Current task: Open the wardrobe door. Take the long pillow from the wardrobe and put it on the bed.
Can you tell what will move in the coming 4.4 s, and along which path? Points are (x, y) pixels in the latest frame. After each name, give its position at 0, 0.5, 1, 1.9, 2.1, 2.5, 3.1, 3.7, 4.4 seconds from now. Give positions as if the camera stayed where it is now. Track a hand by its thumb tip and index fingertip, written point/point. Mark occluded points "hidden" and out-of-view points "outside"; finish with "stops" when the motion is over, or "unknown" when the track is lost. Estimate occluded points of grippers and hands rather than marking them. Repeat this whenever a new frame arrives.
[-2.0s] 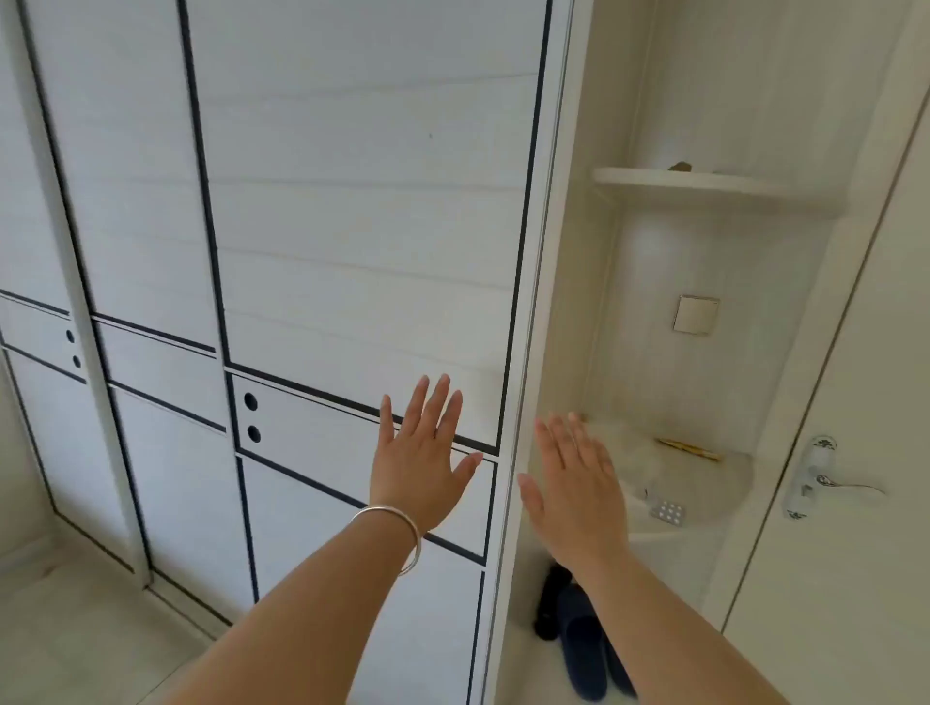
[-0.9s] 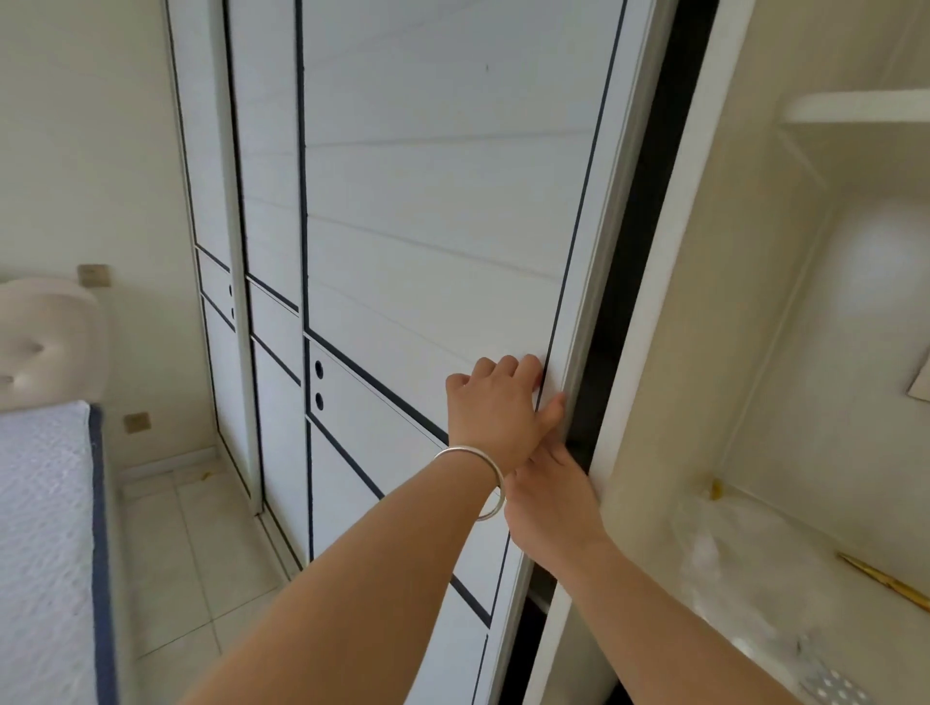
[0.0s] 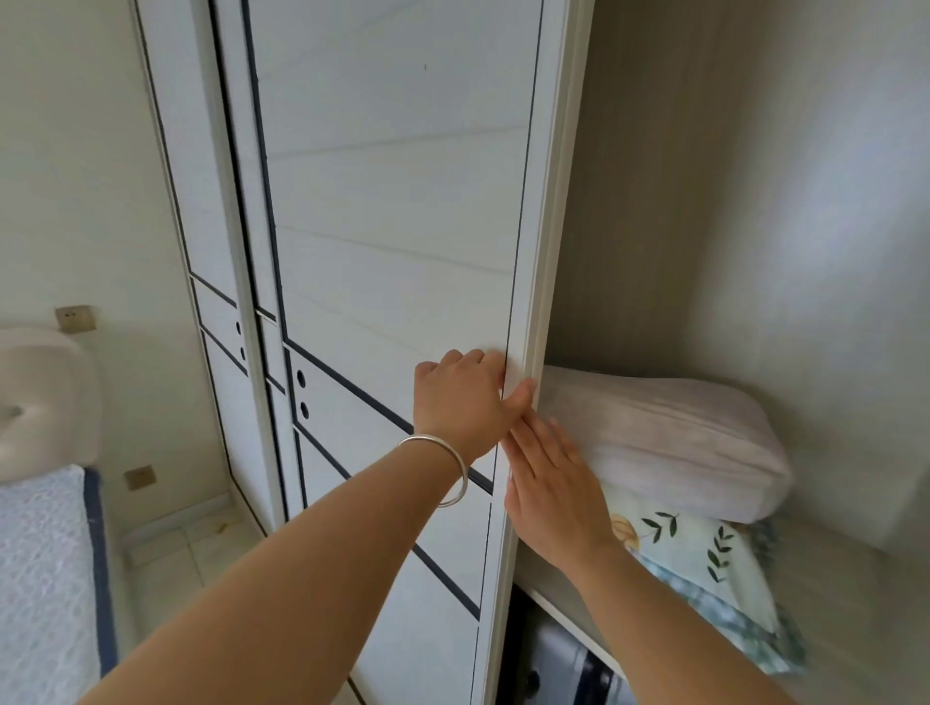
white sliding wardrobe door with black trim: (389, 259) (348, 253) (320, 248) (308, 252) (311, 263) stops
long pink pillow with gray quilted panel: (661, 443) (661, 443) (661, 443) (661, 443) (661, 443) (661, 443) (562, 430) (553, 445) (580, 418)
left hand: (528, 372)/(499, 384) (443, 336)/(422, 353) (395, 320)/(379, 336) (372, 329)/(358, 348) (398, 350)/(387, 371) (492, 339)/(463, 374) (496, 376)/(471, 411) (499, 377)/(478, 408) (497, 344)/(499, 359)
right hand: (512, 485)/(505, 414) (427, 377)/(452, 355) (383, 361)/(405, 342) (366, 347)/(388, 326) (395, 357)/(398, 330) (538, 343)/(542, 329) (556, 343)/(571, 354) (556, 355)/(572, 379) (620, 316)/(629, 341)

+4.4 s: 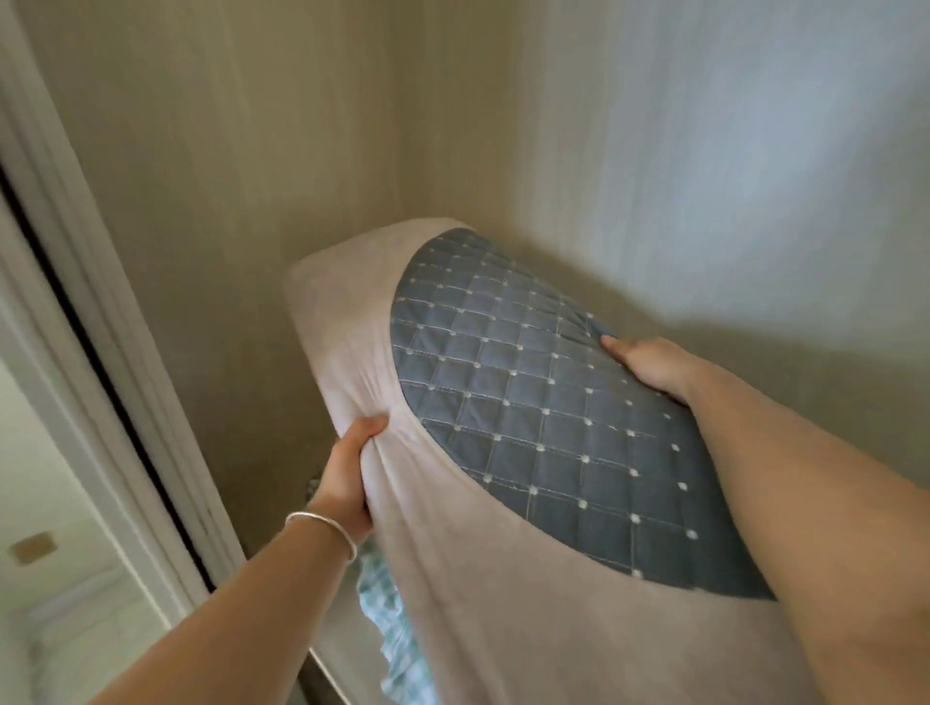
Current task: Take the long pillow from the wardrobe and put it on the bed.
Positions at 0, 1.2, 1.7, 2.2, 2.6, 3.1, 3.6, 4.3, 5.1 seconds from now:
long pink pillow with gray quilted panel: (552, 480) (223, 630) outside hidden hidden outside outside outside outside
right hand: (601, 335)/(617, 366) (695, 320)/(603, 352) unknown

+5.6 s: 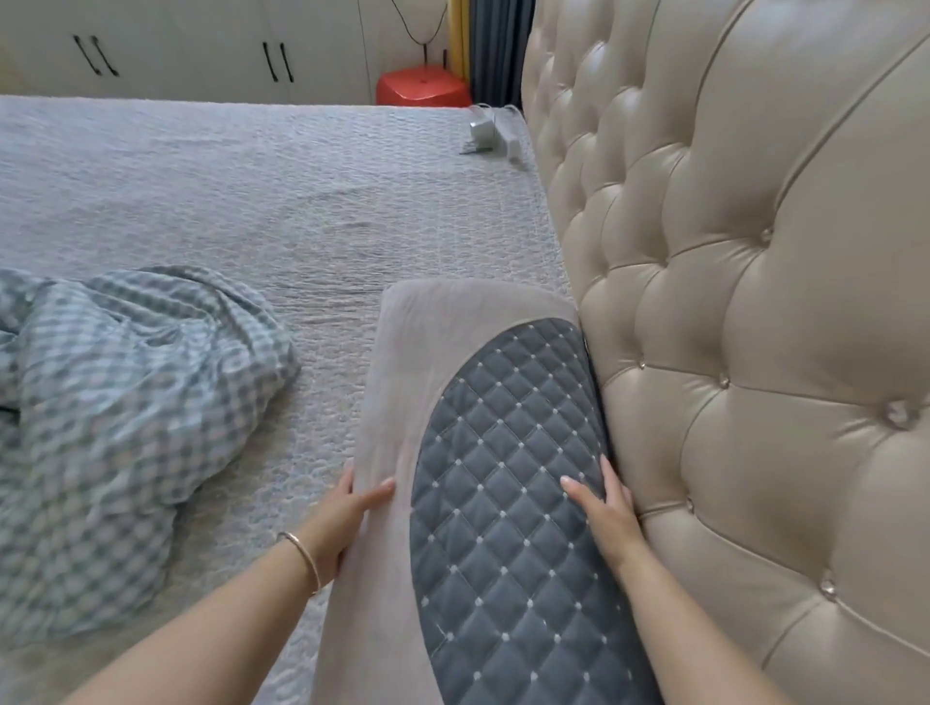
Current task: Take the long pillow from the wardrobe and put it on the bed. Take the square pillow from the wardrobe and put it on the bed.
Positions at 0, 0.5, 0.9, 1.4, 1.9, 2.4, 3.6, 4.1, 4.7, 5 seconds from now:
long pink pillow with gray quilted panel: (487, 516) (487, 520) (493, 540) (476, 558) stops
left hand: (397, 485)/(385, 463) (414, 473)/(367, 456) (426, 488)/(374, 463) (365, 570)/(333, 528) unknown
right hand: (562, 478)/(597, 452) (551, 480)/(603, 457) (548, 489)/(598, 467) (519, 591)/(525, 575) unknown

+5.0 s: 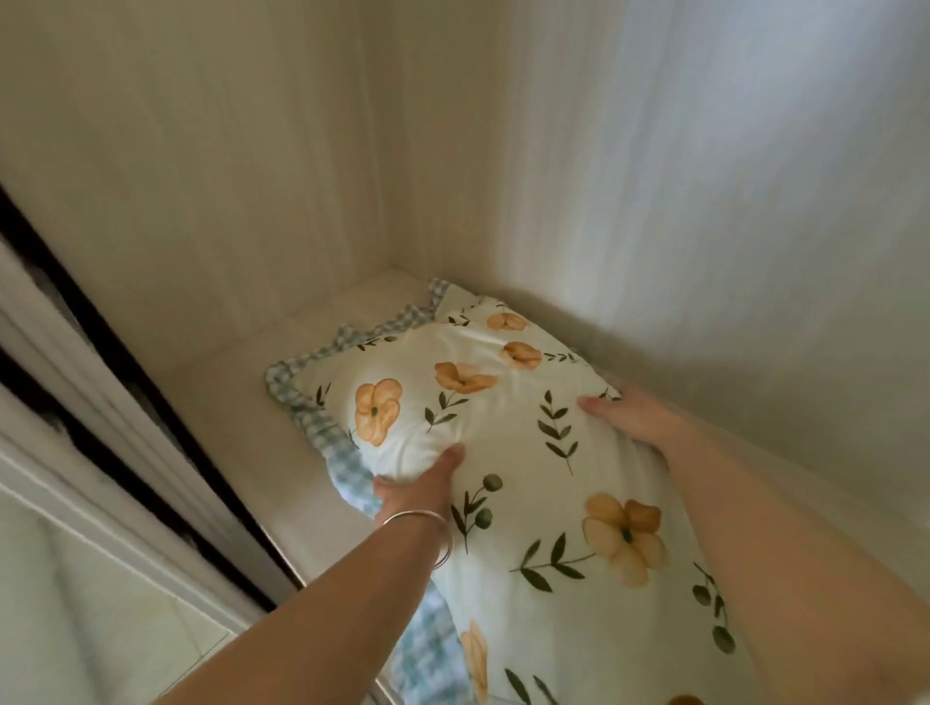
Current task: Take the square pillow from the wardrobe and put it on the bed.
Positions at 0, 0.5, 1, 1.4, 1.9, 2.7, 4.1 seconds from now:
floral pillow with checkered ruffle: (545, 501) (536, 513) (456, 562) hidden hidden outside outside
left hand: (464, 444)/(379, 474) (432, 459)/(408, 472) (336, 464)/(329, 432) outside/(123, 615) unknown
right hand: (574, 399)/(594, 397) (577, 426)/(577, 463) (576, 358)/(554, 385) (609, 595)/(583, 515) outside outside outside

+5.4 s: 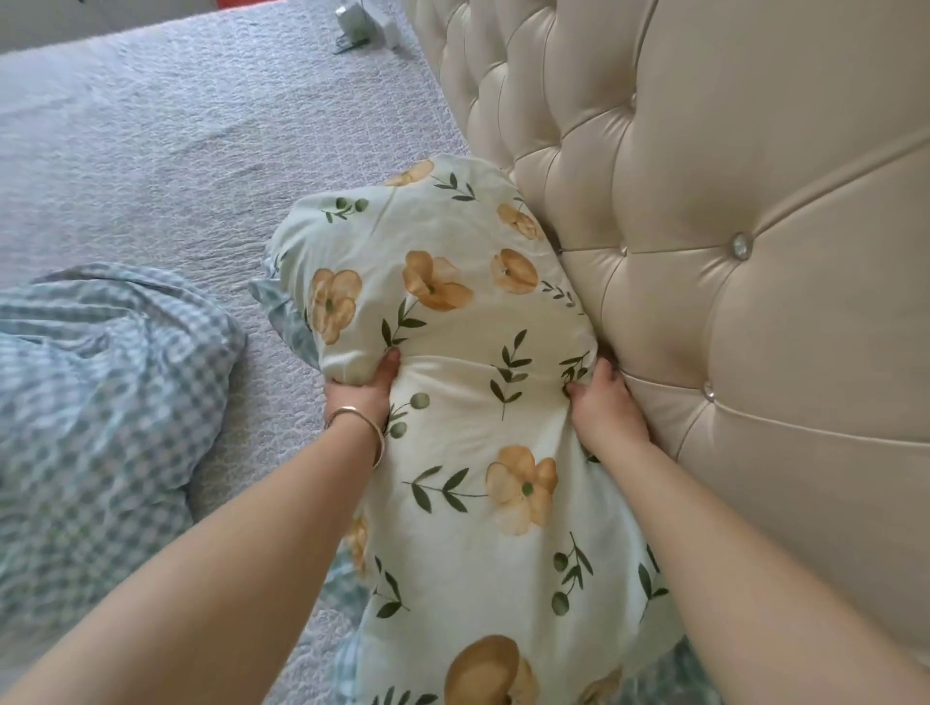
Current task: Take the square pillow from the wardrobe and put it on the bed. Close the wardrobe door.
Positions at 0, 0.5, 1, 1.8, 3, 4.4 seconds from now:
left hand: (395, 345)/(339, 375) (389, 418)/(333, 318) unknown
right hand: (571, 380)/(596, 368) (563, 397)/(583, 323) unknown

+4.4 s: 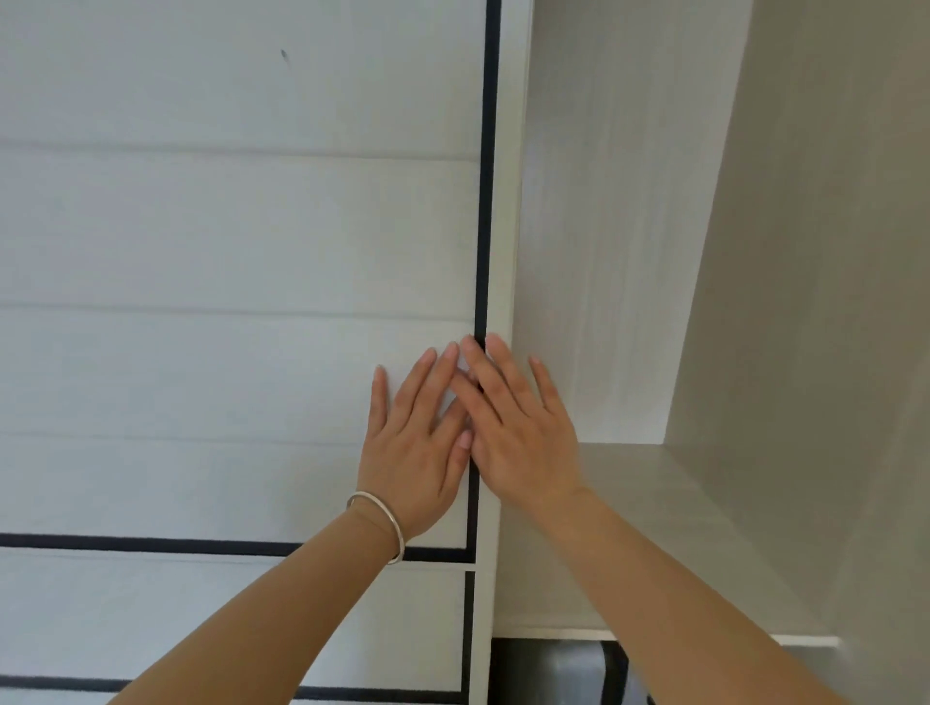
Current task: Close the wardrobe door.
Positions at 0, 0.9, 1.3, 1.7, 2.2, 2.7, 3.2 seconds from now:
white sliding wardrobe door with black trim: (240, 320) (566, 319) (635, 330) (689, 318) (748, 322) (751, 324) (744, 321)
left hand: (464, 420)/(467, 366) (772, 465)/(788, 387) (858, 463)/(863, 390) outside outside outside outside
right hand: (472, 411)/(461, 348) (803, 412)/(825, 360) (891, 408)/(893, 354) outside outside outside outside

